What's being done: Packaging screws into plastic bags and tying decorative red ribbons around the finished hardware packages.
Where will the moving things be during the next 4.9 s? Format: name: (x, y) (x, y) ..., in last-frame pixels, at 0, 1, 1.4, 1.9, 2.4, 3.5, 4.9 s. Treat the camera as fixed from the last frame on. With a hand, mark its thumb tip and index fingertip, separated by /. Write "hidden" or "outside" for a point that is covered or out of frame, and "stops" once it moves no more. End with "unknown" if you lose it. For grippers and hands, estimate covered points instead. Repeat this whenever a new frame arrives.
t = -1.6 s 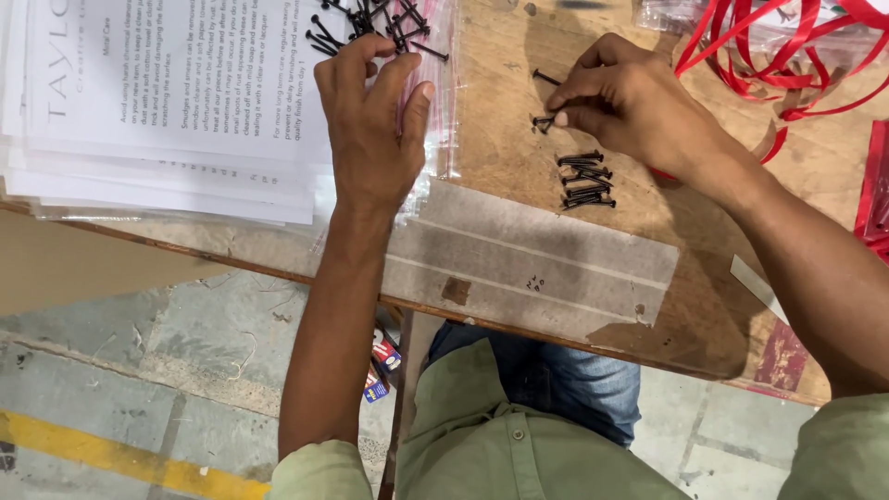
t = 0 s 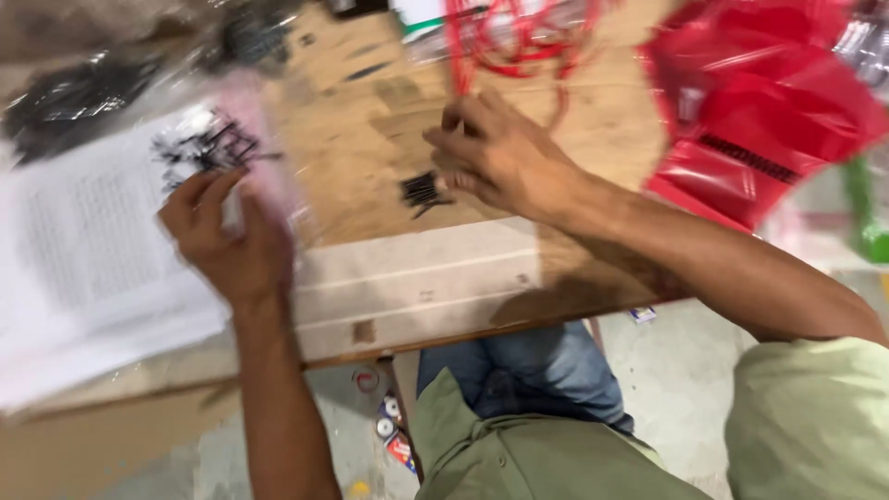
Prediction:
red HARDWARE plastic bag: (736, 156) (579, 98) (258, 143) (261, 122) (269, 124) (247, 139) (236, 161)
small bunch of black screws: (424, 192) (424, 192) (424, 192) (405, 212) (430, 190) hidden hidden
left hand: (246, 190)/(240, 175) (407, 223)/(303, 142) (378, 138)/(267, 90) (329, 143)/(225, 111) (353, 146)/(226, 108) (369, 153)/(232, 107) (343, 165)/(189, 116)
right hand: (449, 187)/(436, 140) (613, 60)/(610, 42) (319, 107)/(302, 88) (428, 231)/(395, 193) (436, 185)/(450, 166) (268, 98)/(305, 85) (344, 202)/(323, 172)

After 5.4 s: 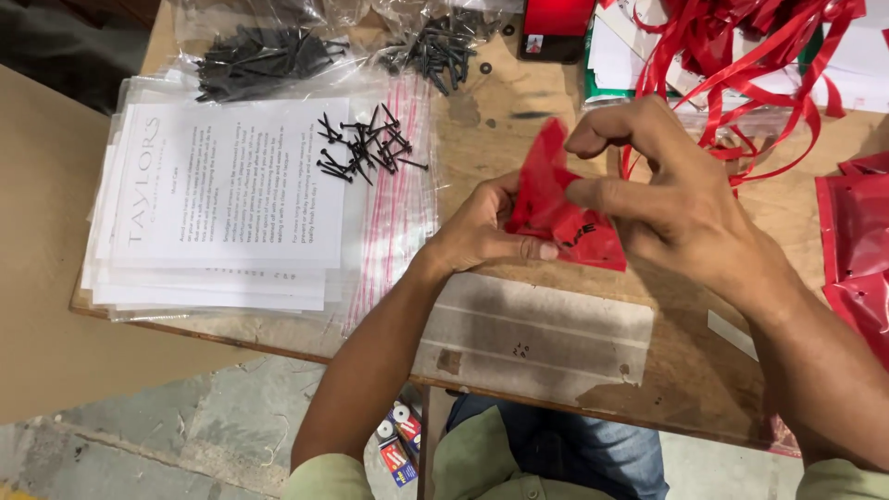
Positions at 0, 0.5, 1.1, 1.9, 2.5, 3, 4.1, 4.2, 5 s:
red HARDWARE plastic bag: (558, 206) (558, 218) (556, 201) (560, 219) (569, 223) (570, 226) (588, 229) (581, 235) (566, 221)
left hand: (550, 252)/(557, 177) (550, 233)/(539, 164) (536, 214)/(542, 196) (507, 195)/(555, 182) (519, 197)/(531, 189) (528, 198)/(536, 191) (543, 233)/(550, 194) (543, 226)/(549, 209) (531, 206)/(532, 203)
right hand: (611, 199)/(571, 187) (576, 236)/(564, 195) (573, 223)/(568, 206) (604, 223)/(620, 208) (618, 229)/(634, 213) (642, 231)/(666, 212) (661, 214)/(663, 209) (659, 215)/(659, 211) (627, 230)/(635, 208)

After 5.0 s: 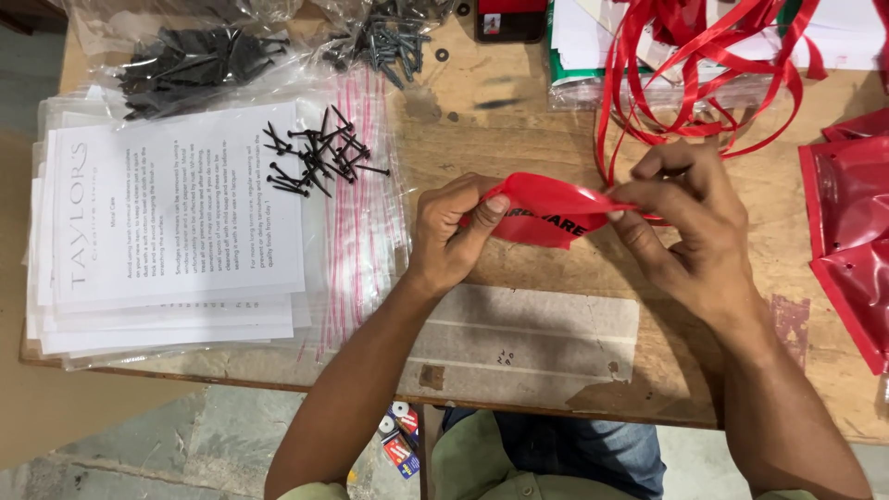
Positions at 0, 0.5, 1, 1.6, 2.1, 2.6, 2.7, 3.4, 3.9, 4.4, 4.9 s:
left hand: (507, 199)/(511, 192) (499, 198)/(504, 197) (503, 200)/(506, 195) (488, 179)/(492, 172) (502, 195)/(503, 171) (512, 194)/(505, 182) (510, 196)/(502, 186) (520, 206)/(514, 174) (526, 205)/(516, 189) (506, 190)/(503, 172) (488, 190)/(497, 183)
right hand: (618, 214)/(626, 191) (604, 218)/(633, 179) (599, 236)/(607, 221) (601, 198)/(616, 182) (610, 195)/(607, 170) (603, 197)/(612, 189) (603, 195)/(611, 190) (597, 198)/(590, 174) (581, 205)/(591, 187) (592, 198)/(598, 179) (615, 185)/(602, 182)

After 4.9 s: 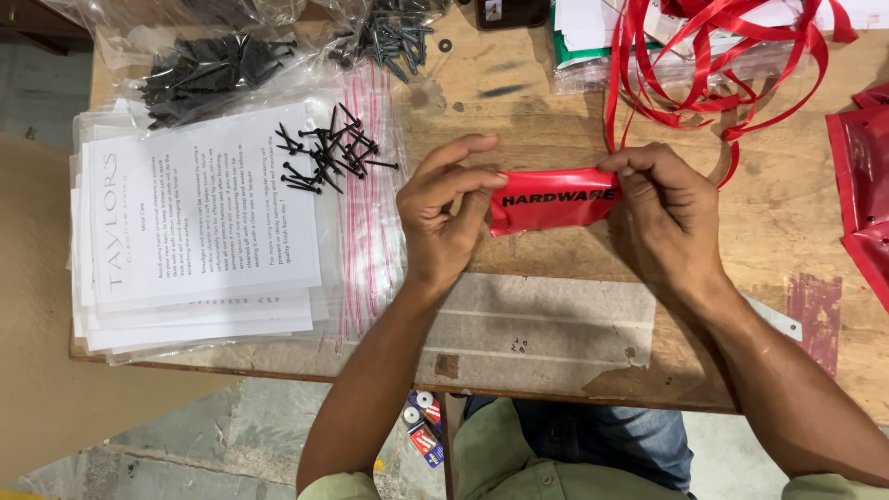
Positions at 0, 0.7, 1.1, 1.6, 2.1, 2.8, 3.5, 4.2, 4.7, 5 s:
red HARDWARE plastic bag: (553, 200) (556, 188) (556, 200) (550, 196) (546, 185) (546, 178) (548, 191) (552, 197) (558, 195) (555, 202)
left hand: (491, 181)/(499, 174) (518, 191)/(512, 162) (524, 194)/(514, 183) (517, 186)/(509, 162) (510, 177)/(509, 175) (501, 175)/(504, 179) (517, 185)/(500, 195) (531, 202)/(507, 209) stops
right hand: (622, 171)/(609, 168) (595, 189)/(601, 170) (593, 189)/(602, 177) (598, 182)/(606, 160) (589, 175)/(591, 165) (601, 161)/(601, 165) (564, 200)/(558, 182) (573, 203)/(578, 183) (581, 205)/(587, 163) (574, 208)/(566, 181)

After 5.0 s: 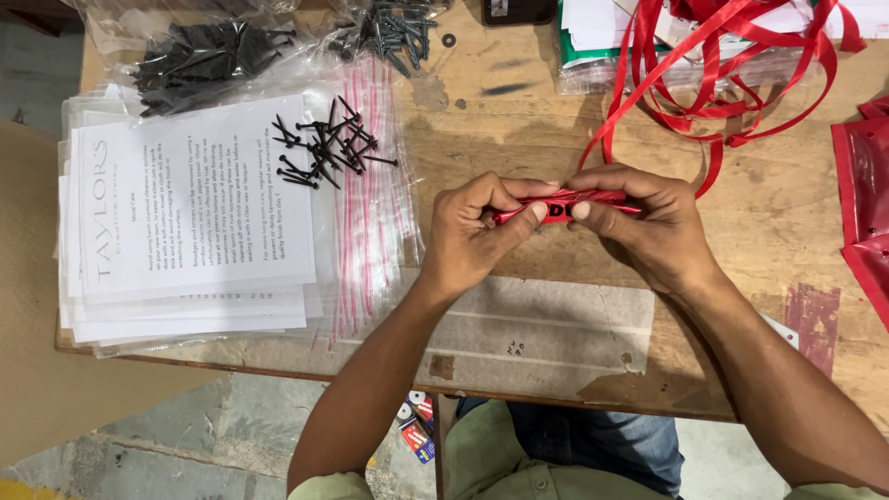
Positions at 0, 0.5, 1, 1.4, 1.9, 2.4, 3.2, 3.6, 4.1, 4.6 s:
red HARDWARE plastic bag: (561, 206) (556, 219) (557, 214) (553, 225) (387, 335) outside (420, 494) (479, 486) (513, 496) (531, 480)
red ribbon strand: hidden hidden hidden hidden hidden (396, 330) (418, 360) (390, 479) (430, 485) outside
left hand: (534, 210)/(510, 218) (548, 227)/(553, 188) (544, 219)/(546, 201) (540, 229)/(546, 194) (367, 352)/(363, 332) outside outside/(403, 477) (459, 494)/(456, 429) (489, 491)/(497, 467) (496, 490)/(505, 445)
right hand: (581, 212)/(573, 184) (576, 217)/(572, 204) (570, 221)/(586, 176) (569, 230)/(564, 217) (541, 326)/(534, 288) (436, 389)/(436, 353) (441, 367)/(442, 366) (470, 475)/(460, 460) (547, 483)/(529, 468) (661, 497)/(620, 485)

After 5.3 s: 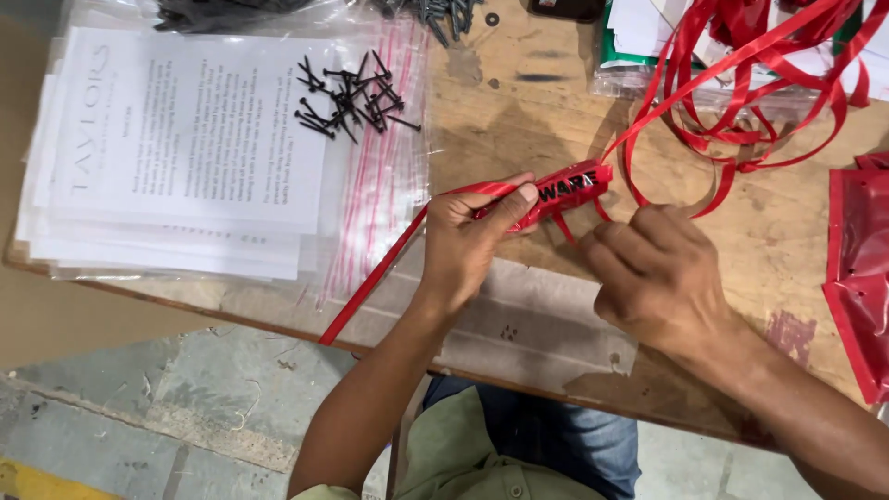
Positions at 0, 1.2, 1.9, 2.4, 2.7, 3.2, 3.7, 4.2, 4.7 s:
red HARDWARE plastic bag: (553, 192) (548, 213) (554, 216) (550, 220) (555, 217) (548, 207) (552, 208) (569, 199) (575, 196)
red ribbon strand: (410, 233) (497, 295) (481, 251) (472, 243) (481, 251) (484, 243) (498, 266) (478, 243) (472, 228)
left hand: (525, 194)/(532, 178) (546, 250)/(569, 221) (546, 234)/(559, 218) (546, 232)/(549, 218) (545, 243)/(566, 224) (545, 240)/(558, 228) (546, 252)/(566, 237) (573, 239)/(572, 231) (561, 235)/(553, 231)
right hand: (611, 281)/(588, 243) (597, 199)/(587, 196) (574, 200)/(571, 187) (565, 214)/(558, 204) (574, 199)/(575, 203) (589, 222)/(585, 207) (586, 212)/(584, 200) (607, 179)/(607, 186) (604, 180)/(601, 187)

